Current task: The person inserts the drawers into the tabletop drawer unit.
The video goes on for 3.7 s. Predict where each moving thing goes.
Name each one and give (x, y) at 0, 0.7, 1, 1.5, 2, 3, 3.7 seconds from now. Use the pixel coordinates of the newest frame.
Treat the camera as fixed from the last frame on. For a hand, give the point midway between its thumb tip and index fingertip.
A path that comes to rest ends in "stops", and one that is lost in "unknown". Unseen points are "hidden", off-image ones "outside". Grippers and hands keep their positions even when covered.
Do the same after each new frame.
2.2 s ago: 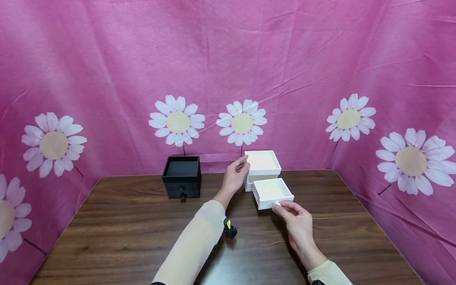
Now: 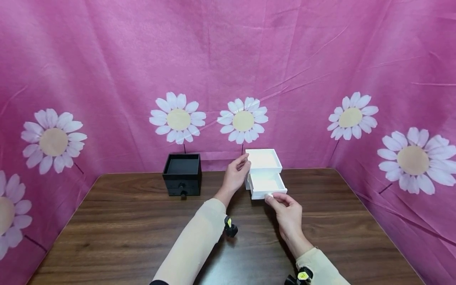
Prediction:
small white drawer: (268, 185) (267, 183) (266, 182) (265, 180) (265, 180) stops
right hand: (273, 198) (272, 194) (271, 190) (270, 187) (269, 185) (269, 182) (268, 179)

